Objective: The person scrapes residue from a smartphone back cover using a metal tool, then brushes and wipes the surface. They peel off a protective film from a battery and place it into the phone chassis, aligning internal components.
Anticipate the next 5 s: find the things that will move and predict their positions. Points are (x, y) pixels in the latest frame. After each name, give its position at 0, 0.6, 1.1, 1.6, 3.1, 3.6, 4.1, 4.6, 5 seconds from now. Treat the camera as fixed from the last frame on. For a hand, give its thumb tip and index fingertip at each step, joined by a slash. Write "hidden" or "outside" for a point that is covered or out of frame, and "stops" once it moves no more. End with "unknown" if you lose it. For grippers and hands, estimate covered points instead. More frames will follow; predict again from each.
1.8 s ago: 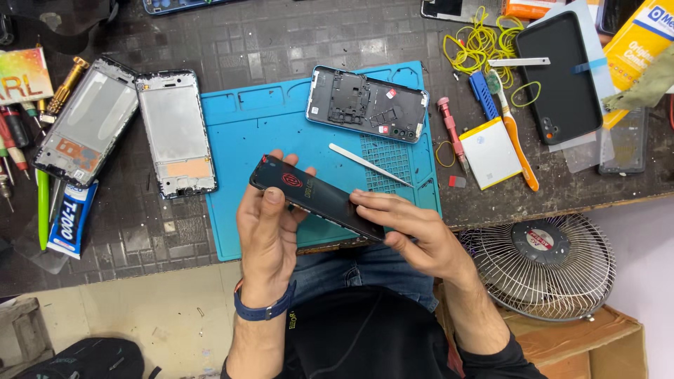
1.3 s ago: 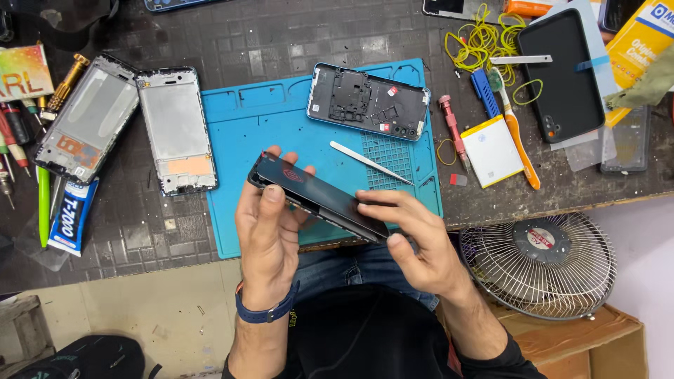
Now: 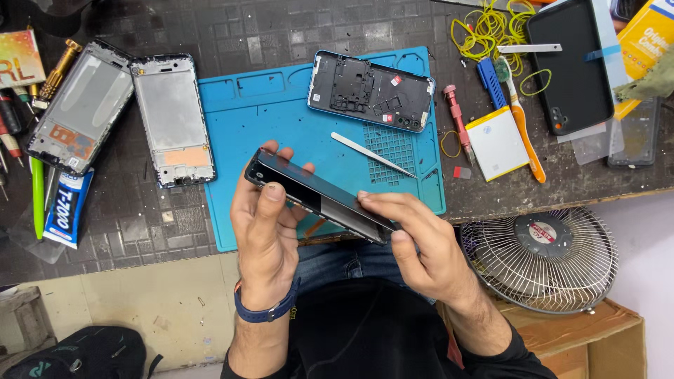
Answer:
left hand: (276, 186)/(272, 149) (285, 186)/(271, 150) (232, 184)/(317, 146) (261, 178)/(331, 160) (243, 180)/(317, 138) (262, 184)/(317, 134) (285, 192)/(324, 146) (287, 194)/(320, 148) (293, 192)/(317, 151)
right hand: (393, 230)/(370, 200) (376, 233)/(365, 202) (375, 229)/(355, 210) (331, 239)/(330, 214) (337, 268)/(374, 208) (335, 257)/(358, 214) (338, 224)/(348, 199) (340, 221)/(338, 201) (343, 215)/(339, 196)

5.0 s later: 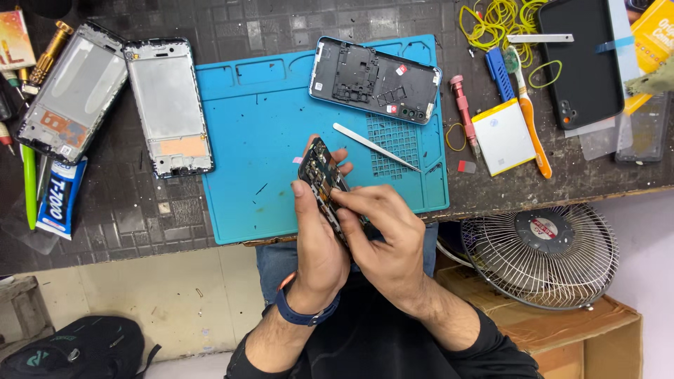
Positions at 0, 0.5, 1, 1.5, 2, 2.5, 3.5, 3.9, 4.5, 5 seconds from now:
black smartphone with exposed circuit board and screen: (330, 195) (329, 195) (328, 194) (328, 194) (328, 196) (328, 194) (329, 194) (327, 195) (328, 199) (339, 212)
left hand: (293, 184)/(319, 142) (294, 183)/(314, 143) (295, 181)/(315, 141) (292, 180)/(319, 142) (293, 181)/(318, 143) (294, 181)/(316, 144) (297, 181)/(316, 144) (295, 182)/(314, 144) (294, 186)/(317, 144) (281, 205)/(344, 158)
right hand: (344, 209)/(340, 190) (345, 207)/(341, 189) (342, 206)/(338, 189) (342, 204)/(338, 189) (341, 203)/(339, 185) (341, 206)/(337, 188) (341, 204)/(339, 187) (340, 205)/(337, 188) (339, 211)/(338, 193) (356, 237)/(362, 211)

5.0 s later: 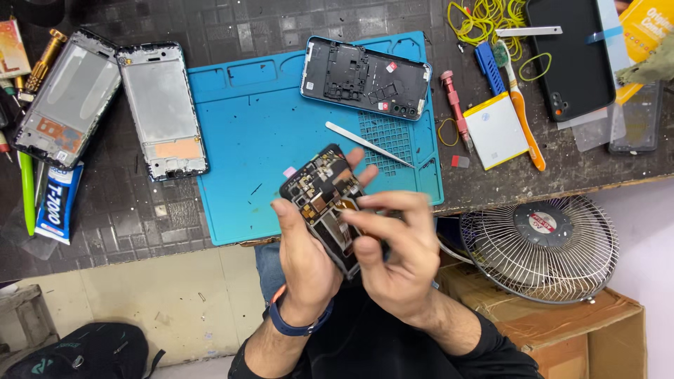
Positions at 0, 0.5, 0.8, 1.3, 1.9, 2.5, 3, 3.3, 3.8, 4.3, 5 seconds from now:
black smartphone with exposed circuit board and screen: (332, 211) (359, 237) (359, 242) (362, 240) (374, 236) (376, 230) (382, 241) (381, 241) (385, 243) (389, 245) (384, 241)
left hand: (274, 205)/(336, 157) (334, 249)/(338, 182) (348, 249)/(343, 188) (357, 229)/(354, 185) (372, 244)/(375, 195) (377, 254)/(383, 206) (382, 270)/(378, 213) (381, 272)/(379, 213) (383, 275)/(381, 212) (381, 277)/(385, 216) (381, 273)/(381, 211)
right hand: (349, 234)/(354, 209) (367, 248)/(382, 171) (358, 266)/(385, 175) (364, 249)/(397, 168) (368, 229)/(376, 210) (372, 243)/(382, 238) (390, 267)/(400, 182) (386, 260)/(393, 190) (389, 259)/(385, 202) (392, 264)/(387, 205) (389, 256)/(384, 204)

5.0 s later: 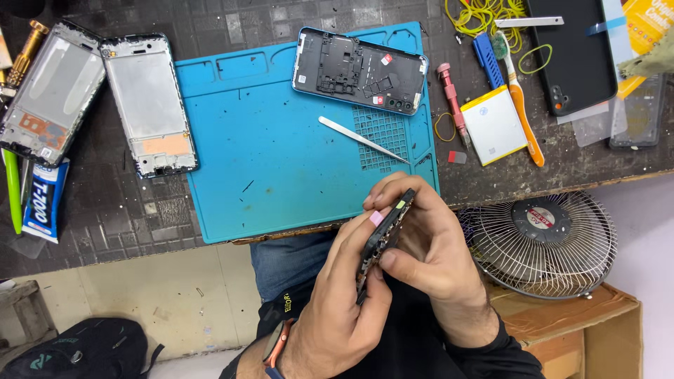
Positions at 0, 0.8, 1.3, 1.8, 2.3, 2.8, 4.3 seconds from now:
black smartphone with exposed circuit board and screen: (379, 242) (379, 238) (380, 263) (332, 227) (317, 232) (320, 232) (319, 226)
left hand: (376, 274)/(376, 211) (378, 270)/(370, 209) (376, 265)/(363, 206) (369, 245)/(337, 159) (329, 230)/(327, 188) (339, 228)/(332, 189) (341, 215)/(337, 190)
right hand: (384, 258)/(380, 203) (379, 255)/(380, 198) (398, 230)/(405, 178) (408, 207)/(430, 169) (371, 238)/(383, 209) (362, 239)/(376, 214) (365, 236)/(363, 205)

